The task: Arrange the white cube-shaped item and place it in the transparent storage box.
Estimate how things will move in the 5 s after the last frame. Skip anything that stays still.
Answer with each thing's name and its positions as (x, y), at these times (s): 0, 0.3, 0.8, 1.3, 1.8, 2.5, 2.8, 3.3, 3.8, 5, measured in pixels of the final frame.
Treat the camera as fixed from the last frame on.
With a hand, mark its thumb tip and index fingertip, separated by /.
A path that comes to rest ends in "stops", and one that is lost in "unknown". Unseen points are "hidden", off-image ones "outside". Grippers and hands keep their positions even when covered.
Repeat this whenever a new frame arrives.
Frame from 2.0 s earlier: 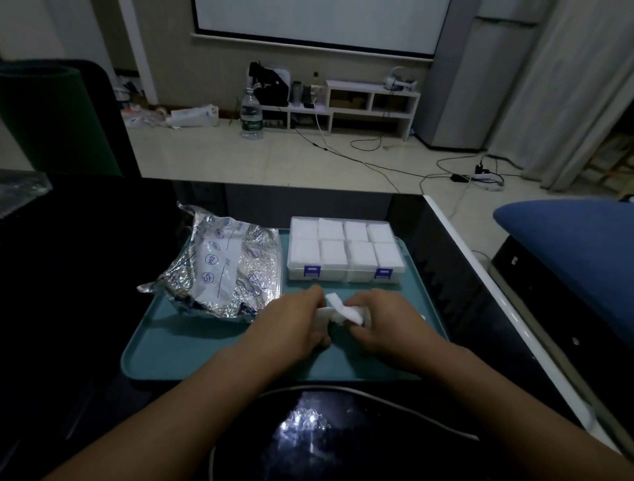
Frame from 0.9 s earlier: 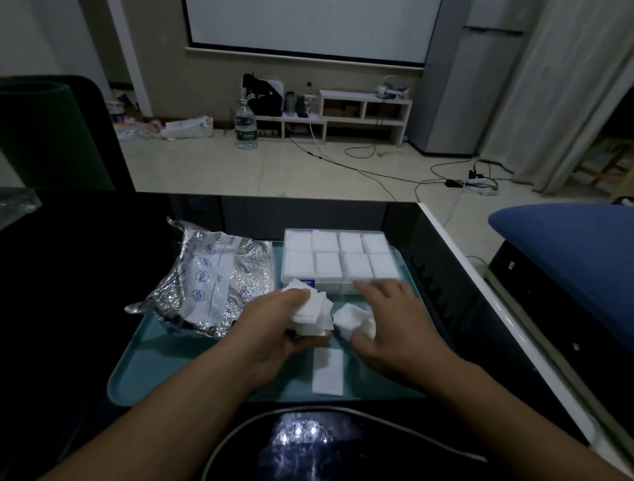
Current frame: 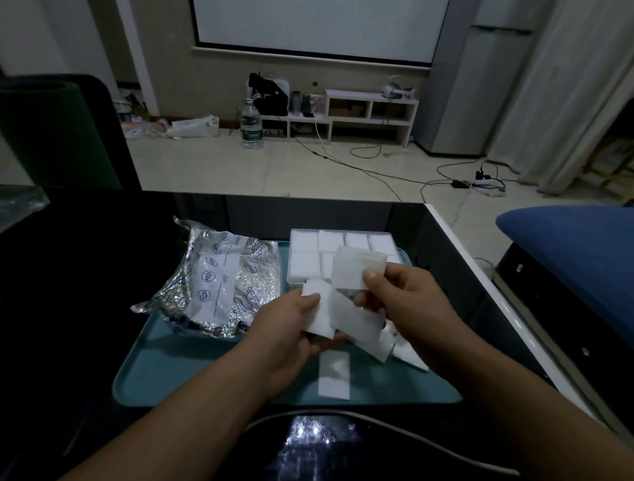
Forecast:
stack of white cotton pads: (318, 306) (316, 307) (321, 304) (322, 299) (320, 306) (329, 307) (330, 310) (325, 322) (338, 318) (334, 323)
white cotton pad: (371, 335) (356, 374) stops
left hand: (318, 297)/(334, 288) (313, 295)/(326, 290) (322, 296)/(334, 289) (321, 291)/(335, 283) (319, 295)/(329, 289) (310, 280)/(339, 290) (316, 278)/(349, 289) (350, 291)/(361, 300) (339, 273)/(372, 297) (354, 298)/(370, 304)
right hand: (365, 271)/(353, 286) (349, 302)/(355, 322) (343, 298)/(333, 294) (350, 285)/(335, 300) (378, 264)/(375, 283) (322, 334)/(335, 254) (315, 353)/(330, 253) (317, 354)/(318, 259) (320, 346)/(318, 284) (319, 356)/(314, 290)

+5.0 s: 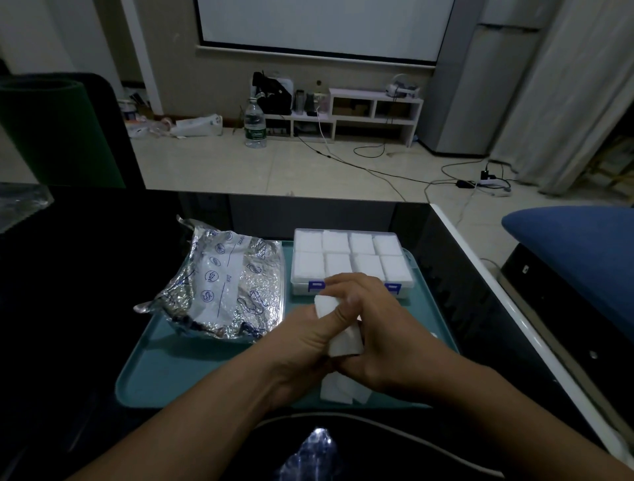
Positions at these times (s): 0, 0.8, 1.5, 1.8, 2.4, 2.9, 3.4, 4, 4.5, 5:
stack of white cotton pads: (339, 325) (306, 310) (304, 311) (302, 306) (293, 300) (309, 308) (319, 329) (329, 325) (326, 312) (308, 303)
white cotton pad: (336, 388) (336, 388) (328, 376) (323, 379) (329, 353) (316, 300) (326, 339) hidden hidden hidden
left hand: (360, 301)/(375, 306) (291, 258)/(328, 287) (288, 258)/(328, 288) (288, 257)/(325, 286) (284, 253)/(313, 276) (297, 255)/(329, 274) (318, 275)/(349, 304) (317, 271)/(359, 294) (312, 270)/(341, 288) (298, 260)/(329, 276)
right hand: (323, 359)/(318, 292) (349, 377)/(339, 345) (348, 377)/(348, 362) (328, 375)/(331, 356) (325, 358)/(333, 349) (316, 302)/(320, 315) (332, 318)/(336, 317) (324, 290)/(329, 291) (312, 340)/(326, 252) (376, 289)/(377, 282)

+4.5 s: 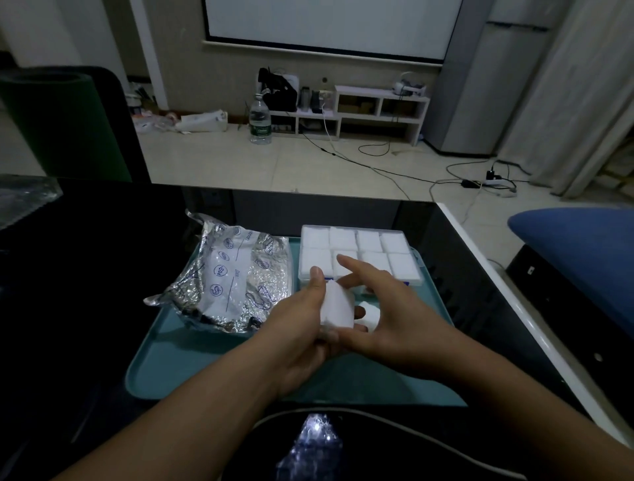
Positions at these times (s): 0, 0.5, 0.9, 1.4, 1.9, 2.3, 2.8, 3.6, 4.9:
silver foil zip bag: (230, 275) (230, 275) (230, 275) (230, 275) (230, 275) (230, 275) (230, 278) (225, 255) (249, 278)
stack of white cotton pads: (336, 307) (318, 299) (316, 299) (317, 297) (332, 307) (325, 290) (354, 292) (303, 274) hidden
left hand: (321, 266)/(350, 284) (308, 255)/(338, 272) (307, 259)/(335, 274) (303, 259)/(332, 266) (328, 258)/(356, 274) (332, 277)/(341, 260) (303, 277)/(267, 254) (260, 276)/(242, 289) (293, 304)/(279, 298)
right hand: (323, 335)/(336, 248) (385, 286)/(386, 279) (358, 316)/(370, 317) (373, 273)/(372, 283) (336, 295)/(350, 306) (361, 275)/(355, 290) (353, 294)/(350, 305) (303, 273)/(301, 289) (270, 285)/(259, 281)

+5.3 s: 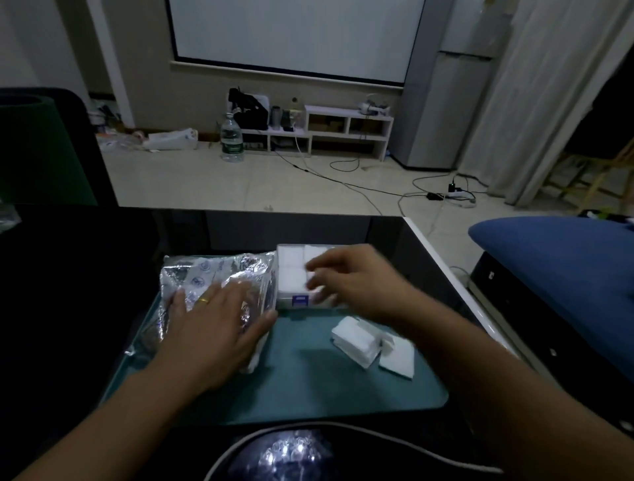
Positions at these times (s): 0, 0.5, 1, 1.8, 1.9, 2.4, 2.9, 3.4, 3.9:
stack of white cotton pads: (357, 341) (357, 341) (369, 335) (360, 335) (360, 323) (330, 326) (328, 335) (336, 333) (335, 316)
thin stack of white cotton pads: (397, 356) (397, 356) (397, 356) (397, 356) (397, 356) (397, 356) (387, 344) (341, 321) hidden
left hand: (274, 314)/(254, 287) (360, 352)/(355, 316) (358, 363)/(355, 346) (348, 353)/(344, 360) (340, 325)/(334, 330) (325, 319)/(330, 323) (325, 334)/(323, 326) (335, 337)/(342, 326) (328, 314)/(334, 316)
right hand: (319, 272)/(307, 271) (380, 324)/(378, 320) (372, 330)/(370, 334) (350, 338)/(362, 342) (346, 327)/(358, 326) (379, 320)/(389, 303) (387, 360)/(386, 336) (342, 332)/(344, 304) (338, 306)/(333, 322)

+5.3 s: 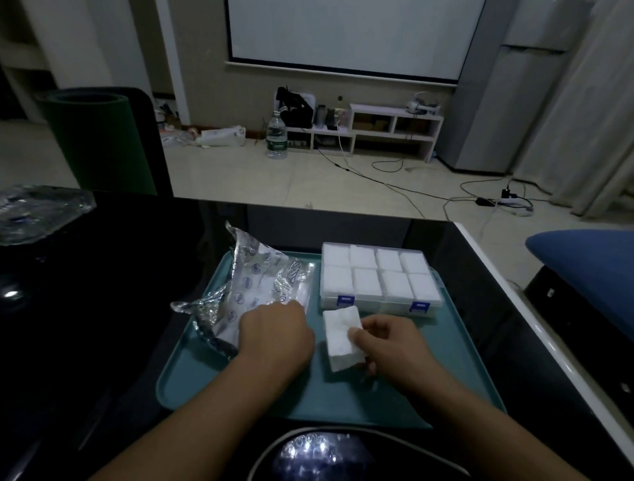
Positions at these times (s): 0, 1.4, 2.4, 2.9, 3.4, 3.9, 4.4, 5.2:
silver foil zip bag: (253, 296) (276, 300) (317, 306) (356, 291) (363, 321) (333, 327) (332, 324) (365, 317)
left hand: (305, 317)/(294, 313) (284, 279)/(286, 251) (289, 273)/(267, 241) (298, 255)/(294, 266) (304, 255)/(277, 238) (408, 258)/(397, 244) (418, 265)/(404, 248) (357, 242)/(350, 249)
right hand: (351, 330)/(347, 337) (309, 282)/(299, 290) (378, 279)/(381, 278) (403, 290)/(398, 298) (449, 255)/(437, 255) (413, 269)/(410, 253) (421, 266)/(420, 265) (453, 255)/(452, 256)

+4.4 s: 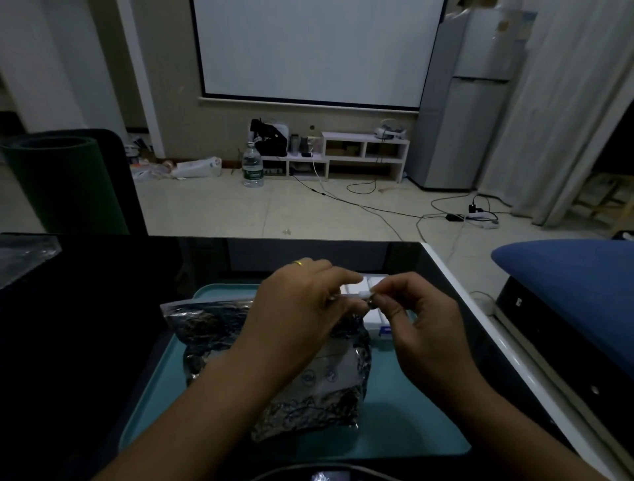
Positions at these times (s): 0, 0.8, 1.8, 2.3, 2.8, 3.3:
silver foil zip bag: (287, 364) (321, 353) (338, 372) (339, 385) (286, 394) (234, 369)
left hand: (369, 298)/(358, 281) (313, 279)/(309, 285) (286, 317)/(283, 286) (344, 398)/(335, 344) (248, 359)/(250, 312) (266, 384)/(255, 329)
right hand: (376, 297)/(371, 297) (406, 283)/(403, 285) (403, 299)/(403, 292) (351, 379)/(344, 336) (317, 401)/(320, 379) (289, 394)/(267, 373)

